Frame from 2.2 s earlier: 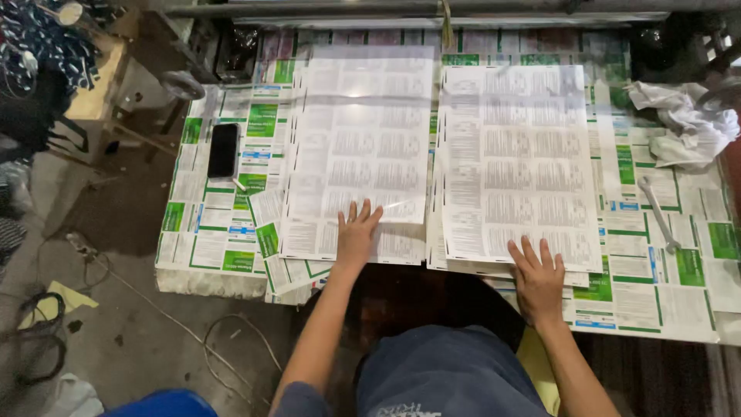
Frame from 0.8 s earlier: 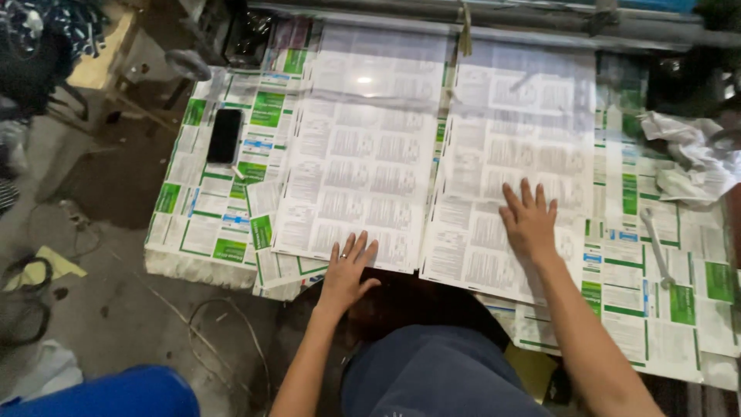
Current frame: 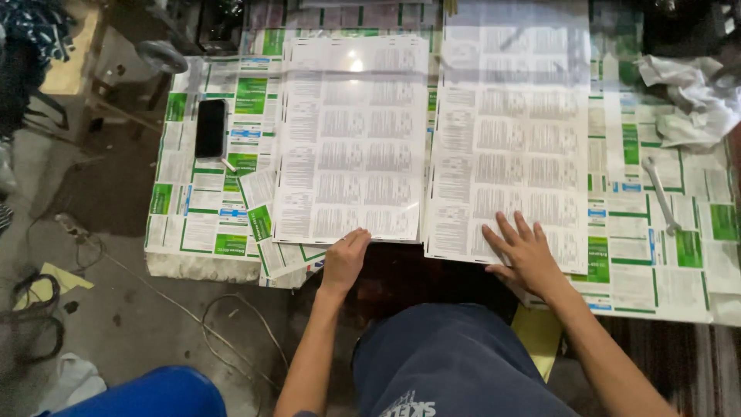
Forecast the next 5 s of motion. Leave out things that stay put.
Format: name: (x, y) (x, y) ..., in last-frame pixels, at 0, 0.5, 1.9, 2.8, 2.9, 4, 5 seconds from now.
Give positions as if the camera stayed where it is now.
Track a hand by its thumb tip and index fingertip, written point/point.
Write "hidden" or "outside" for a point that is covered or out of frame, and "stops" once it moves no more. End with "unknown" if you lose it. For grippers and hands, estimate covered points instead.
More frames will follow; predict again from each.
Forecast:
white printed sheet: (351, 139) (359, 143) (358, 117) (366, 59) (362, 36) (362, 36) hidden
white printed sheet: (509, 156) (517, 151) (530, 138) (529, 130) (526, 118) (514, 56) hidden
white printed sheet: hidden hidden hidden (349, 179) (349, 179) (349, 179) (315, 147)
white printed sheet: hidden hidden hidden hidden hidden (508, 175) (511, 141)
left hand: (366, 240)/(366, 235) (370, 239)/(365, 233) (366, 224)/(379, 201) (386, 160)/(387, 134) (389, 179)/(385, 152) (367, 244)/(370, 238) (371, 230)/(374, 227)
right hand: (488, 270)/(486, 226) (509, 262)/(497, 236) (511, 243)/(506, 220) (514, 236)/(513, 209) (512, 225)/(511, 199) (481, 256)/(489, 207) (522, 244)/(513, 235)

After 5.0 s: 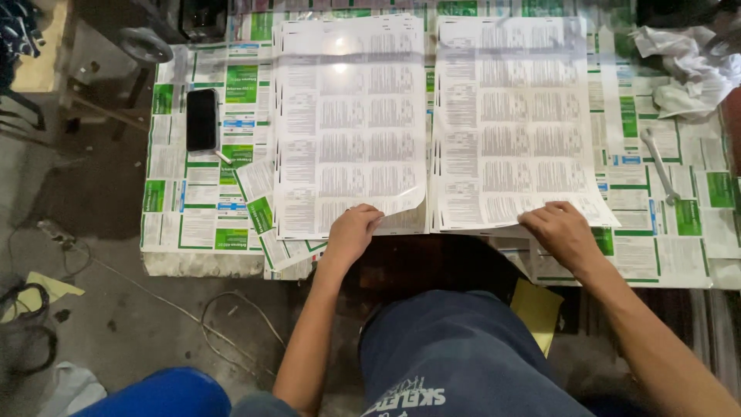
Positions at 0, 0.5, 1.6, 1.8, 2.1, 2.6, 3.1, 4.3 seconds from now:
white printed sheet: (352, 125) (363, 120) (373, 67) (375, 52) (379, 38) (367, 15) (367, 15) hidden
white printed sheet: (516, 123) (519, 115) (534, 115) (532, 114) (535, 108) (519, 77) (520, 44) outside
white printed sheet: hidden hidden hidden hidden (384, 160) (384, 160) (384, 160) (358, 116)
white printed sheet: hidden hidden hidden hidden hidden hidden (507, 177) (516, 111)
left hand: (378, 220)/(381, 217) (376, 220)/(379, 214) (368, 184)/(381, 159) (371, 168)/(380, 147) (362, 149)/(381, 119) (391, 230)/(386, 202) (376, 253)/(379, 225) (349, 204)/(352, 183)
right hand: (530, 226)/(522, 217) (530, 213)/(530, 208) (528, 221)/(524, 193) (520, 223)/(520, 193) (512, 219)/(517, 188) (508, 181)/(511, 151) (503, 153)/(511, 121) (543, 206)/(535, 196)

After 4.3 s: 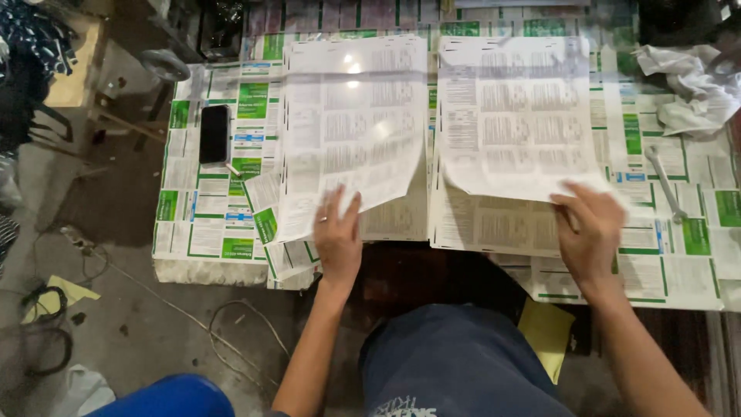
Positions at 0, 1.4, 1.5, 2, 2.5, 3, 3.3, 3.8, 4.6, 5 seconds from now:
white printed sheet: (353, 130) (384, 64) (389, 50) (399, 21) (399, 21) hidden hidden hidden hidden hidden
white printed sheet: (519, 125) (527, 124) (526, 117) (527, 88) (525, 67) (514, 40) (514, 40) hidden hidden hidden
white printed sheet: hidden (481, 124) (481, 124) (481, 124) (481, 124) (459, 126) (446, 133) (393, 138) (390, 115) (384, 78)
white printed sheet: hidden hidden hidden hidden (583, 164) (583, 164) (560, 142) (563, 143) (638, 149) (587, 140)
left hand: (354, 215)/(358, 194) (370, 163)/(380, 132) (379, 164)/(383, 138) (387, 263)/(369, 217) (367, 254)/(364, 228) (361, 243)/(364, 233) (359, 235)/(361, 224) (370, 240)/(374, 225) (374, 212)/(378, 197) (372, 175)/(377, 164)
right hand: (547, 219)/(539, 208) (522, 233)/(516, 213) (519, 226)/(514, 206) (513, 186)/(509, 169) (505, 169)/(511, 142) (505, 267)/(504, 227) (535, 247)/(522, 229) (537, 247)/(532, 233) (560, 228)/(559, 220) (536, 252)/(530, 231)

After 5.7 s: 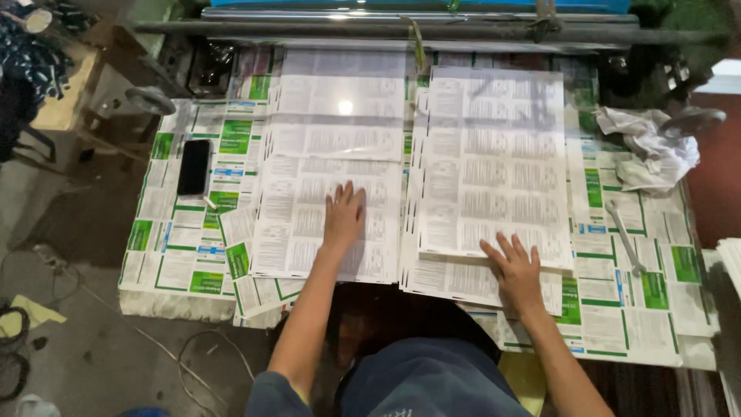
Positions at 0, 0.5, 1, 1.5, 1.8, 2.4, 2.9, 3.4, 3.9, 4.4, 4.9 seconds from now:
white printed sheet: (496, 162) (463, 140) (476, 96) (476, 96) (476, 96) hidden hidden hidden hidden hidden hidden
white printed sheet: (328, 214) (328, 214) (328, 214) (328, 183) (327, 178) (336, 180) (347, 147) (352, 118) (344, 95) (344, 95) hidden
white printed sheet: hidden hidden (483, 215) (489, 199) (495, 177) (498, 185) (493, 181) (494, 176) (488, 149) (484, 138) (486, 110)
left hand: (361, 210)/(361, 190) (341, 289)/(340, 260) (340, 283)/(339, 264) (337, 271)/(339, 264) (328, 239)/(327, 238) (341, 275)/(340, 272) (332, 241)/(339, 217) (338, 205)/(346, 191) (362, 252)/(358, 229) (356, 290)/(356, 261) (354, 277)/(356, 265)
right hand: (492, 264)/(484, 241) (485, 212)/(476, 195) (469, 262)/(478, 218) (499, 294)/(489, 285) (525, 257)/(522, 244) (489, 287)/(485, 268) (484, 284)/(481, 264) (485, 281)/(481, 262) (482, 247)/(480, 228) (485, 213)/(483, 197) (472, 292)/(476, 249)

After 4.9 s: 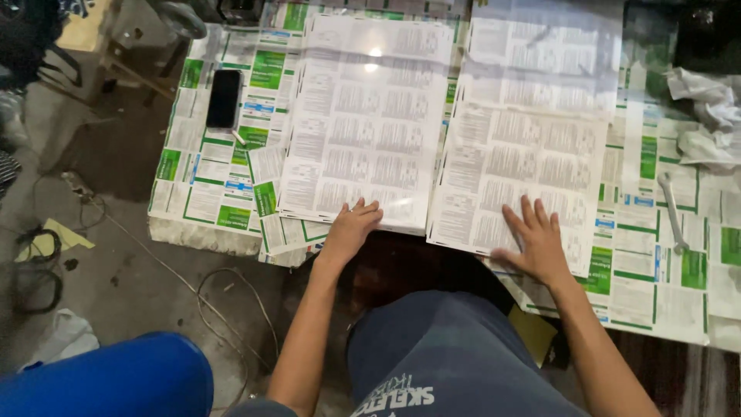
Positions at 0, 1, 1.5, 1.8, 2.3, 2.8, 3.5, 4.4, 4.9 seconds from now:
white printed sheet: (368, 122) (381, 102) (371, 112) (375, 96) (385, 63) (385, 26) (385, 26) hidden hidden
white printed sheet: (519, 174) (569, 132) (568, 129) (561, 130) (575, 133) (559, 123) (522, 85) (533, 65) hidden
white printed sheet: hidden hidden hidden hidden hidden (359, 144) (359, 144) (366, 124) (378, 106)
white printed sheet: hidden hidden hidden hidden hidden hidden (499, 219) (499, 219) (556, 140)
left hand: (375, 225)/(379, 213) (362, 182)/(370, 170) (380, 224)/(387, 203) (376, 202)/(385, 184) (381, 152)/(390, 138) (396, 186)/(397, 161) (377, 246)/(378, 227) (380, 227)/(375, 220) (373, 203)/(385, 181)
right hand: (495, 251)/(507, 207) (520, 234)/(523, 232) (522, 250)/(518, 227) (514, 248)/(513, 223) (511, 250)/(512, 226) (510, 235)/(511, 211) (509, 177)/(508, 154) (496, 267)/(492, 232) (563, 224)/(563, 209)

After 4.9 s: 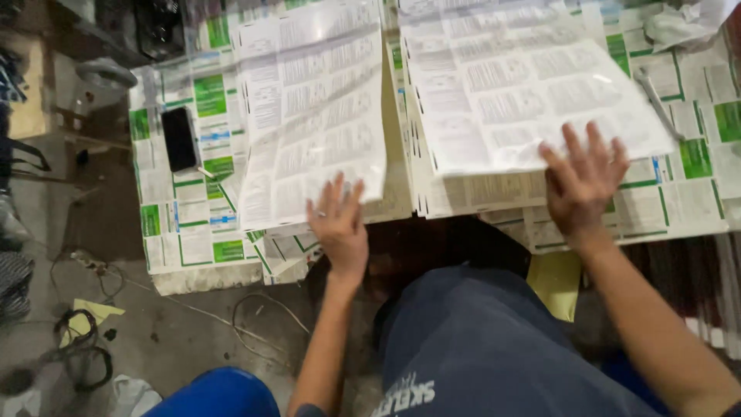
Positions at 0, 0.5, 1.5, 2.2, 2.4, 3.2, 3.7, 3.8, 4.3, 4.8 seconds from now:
white printed sheet: (313, 110) (311, 109) (310, 42) outside outside hidden hidden hidden hidden hidden
white printed sheet: (515, 75) (494, 84) (487, 71) (465, 27) (473, 16) outside hidden hidden hidden hidden
white printed sheet: hidden hidden (334, 138) (334, 138) (334, 138) (345, 124) (352, 114) (309, 137) (281, 112) (276, 62)
white printed sheet: hidden hidden hidden (486, 168) (486, 168) (508, 116) (497, 93) (489, 86) (471, 71) (470, 67)
left hand: (351, 203)/(354, 179) (364, 206)/(369, 184) (358, 134)/(359, 117) (375, 241)/(363, 197) (374, 241)/(367, 198) unknown
right hand: (548, 160)/(542, 146) (521, 194)/(510, 172) (515, 187)/(502, 162) (490, 122)/(477, 104) (491, 110)/(480, 89) (501, 210)/(493, 199) (509, 203)/(497, 176) (490, 204)/(485, 176) (485, 180)/(476, 158) (486, 179)/(478, 156)

